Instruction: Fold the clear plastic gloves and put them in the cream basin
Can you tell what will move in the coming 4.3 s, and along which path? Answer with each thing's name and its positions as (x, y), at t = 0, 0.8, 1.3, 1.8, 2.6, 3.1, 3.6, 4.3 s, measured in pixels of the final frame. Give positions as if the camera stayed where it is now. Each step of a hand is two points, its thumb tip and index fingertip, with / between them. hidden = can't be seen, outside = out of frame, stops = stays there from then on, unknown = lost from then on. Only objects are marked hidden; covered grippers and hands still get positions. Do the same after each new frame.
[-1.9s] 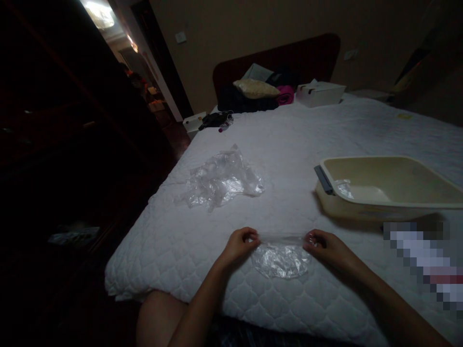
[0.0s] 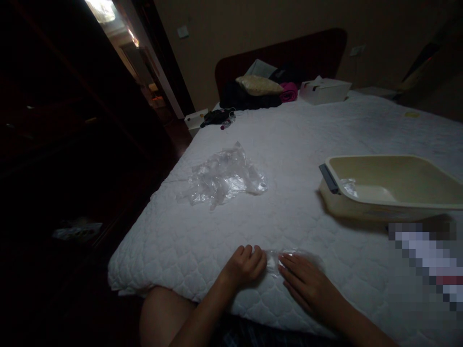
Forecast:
clear plastic glove: (278, 261) (278, 262) (275, 263) (271, 256) (274, 268) (274, 268) (273, 255) (273, 252)
left hand: (261, 258)/(262, 255) (267, 291)/(269, 267) (267, 292)/(273, 270) (265, 289)/(267, 269) (263, 273)/(268, 266) (265, 269)/(270, 263) (262, 258)/(265, 255) (264, 246)/(261, 236)
right hand: (290, 280)/(277, 268) (294, 270)/(284, 254) (298, 277)/(289, 251) (304, 263)/(295, 249) (293, 273)/(279, 266) (286, 276)/(279, 263) (282, 269)/(280, 260) (285, 250)/(283, 240)

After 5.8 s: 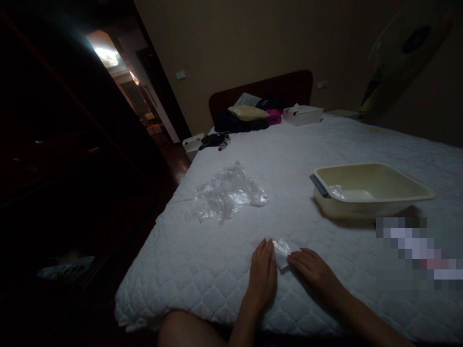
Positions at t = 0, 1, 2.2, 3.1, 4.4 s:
clear plastic glove: (282, 254) (290, 239) (335, 194) stops
left hand: (271, 261)/(274, 245) (275, 257)/(277, 258) (271, 259)/(277, 258) (265, 263)/(271, 256) (218, 236)/(222, 242)
right hand: (298, 267)/(286, 263) (291, 230)/(291, 232) (338, 190)/(334, 188) (257, 221)/(251, 218) (254, 238)/(249, 231)

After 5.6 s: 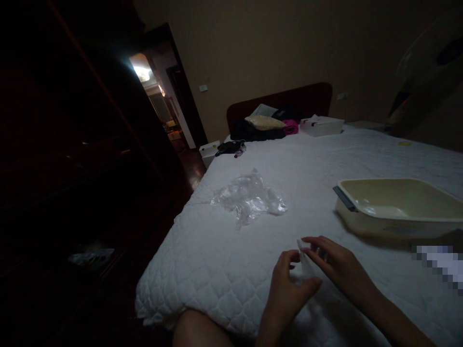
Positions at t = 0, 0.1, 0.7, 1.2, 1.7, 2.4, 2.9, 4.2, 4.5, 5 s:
clear plastic glove: (310, 280) (308, 279) (312, 283) (319, 275) (317, 274) (307, 275) (308, 273) (307, 262) (307, 260) (305, 258)
left hand: (314, 278)/(302, 255) (310, 270)/(303, 257) (280, 255)/(285, 259) (294, 275)/(290, 265) (284, 264)/(274, 251) (274, 272)/(282, 262) (273, 269)/(278, 263) (269, 276)/(274, 267) (271, 270)/(274, 269) (277, 266)/(273, 262)
right hand: (306, 251)/(302, 242) (305, 252)/(300, 242) (319, 249)/(317, 249) (325, 228)/(320, 227) (299, 224)/(300, 224) (310, 267)/(300, 243) (319, 239)/(313, 233) (285, 271)/(282, 275) (288, 266)/(285, 260) (288, 263)/(290, 255)

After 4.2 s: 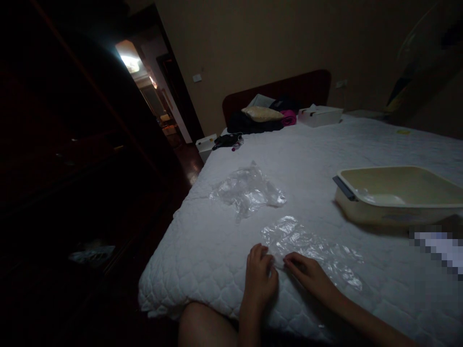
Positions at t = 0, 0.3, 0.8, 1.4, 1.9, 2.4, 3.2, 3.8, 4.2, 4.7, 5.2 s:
left hand: (270, 266)/(275, 257) (272, 261)/(275, 260) (278, 256)/(274, 253) (284, 267)/(286, 265) (288, 280)/(296, 281) (297, 277)/(294, 280) (295, 270)/(293, 274) (292, 266)/(294, 266) (313, 286)/(314, 287) stops
right hand: (286, 261)/(283, 265) (289, 257)/(286, 251) (288, 254)/(291, 245) (308, 261)/(302, 257) (319, 288)/(305, 283) (315, 293)/(307, 279) (323, 261)/(317, 249) (341, 287)/(328, 282) (339, 288)/(322, 283) (337, 287)/(321, 279) (329, 274)/(318, 267)

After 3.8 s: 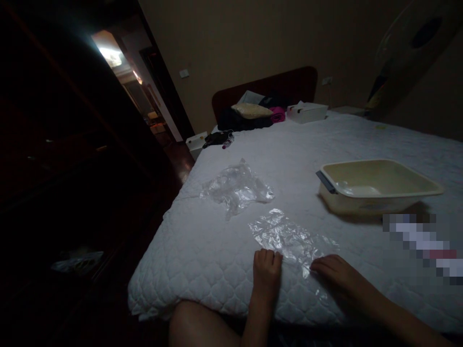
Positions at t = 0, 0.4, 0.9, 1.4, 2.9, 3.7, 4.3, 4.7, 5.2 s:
left hand: (278, 258)/(280, 259) (298, 276)/(298, 276) (298, 275)/(297, 276) (296, 275)/(297, 277) (294, 271)/(296, 270) (295, 274)/(298, 269) (304, 284)/(303, 267) (305, 279)/(300, 260) (305, 279)/(299, 258)
right hand: (322, 274)/(310, 271) (320, 275)/(305, 273) (318, 275)/(304, 268) (311, 263)/(301, 258) (327, 255)/(321, 253) (312, 257)/(307, 252) (318, 247)/(315, 241) (337, 245)/(331, 243) (322, 249)/(310, 243)

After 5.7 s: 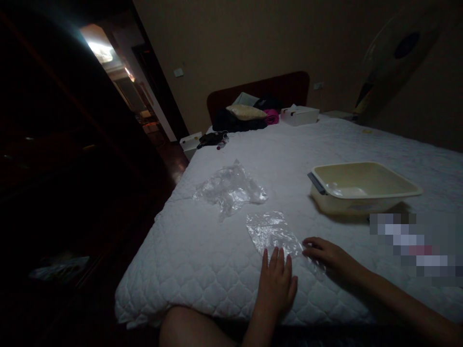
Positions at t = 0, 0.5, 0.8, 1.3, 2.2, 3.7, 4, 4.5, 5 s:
left hand: (298, 279)/(292, 257) (299, 281)/(296, 262) (298, 282)/(296, 263) (295, 276)/(290, 259) (254, 246)/(256, 239) (255, 224)/(253, 223) (255, 226)/(248, 219) (252, 239)/(251, 249) (256, 233)/(251, 235)
right hand: (314, 256)/(303, 252) (301, 251)/(296, 242) (299, 249)/(296, 248) (297, 249)/(292, 248) (302, 227)/(300, 229) (295, 222)/(291, 225) (299, 218)/(295, 218) (292, 224)/(291, 228) (300, 228)/(301, 235)

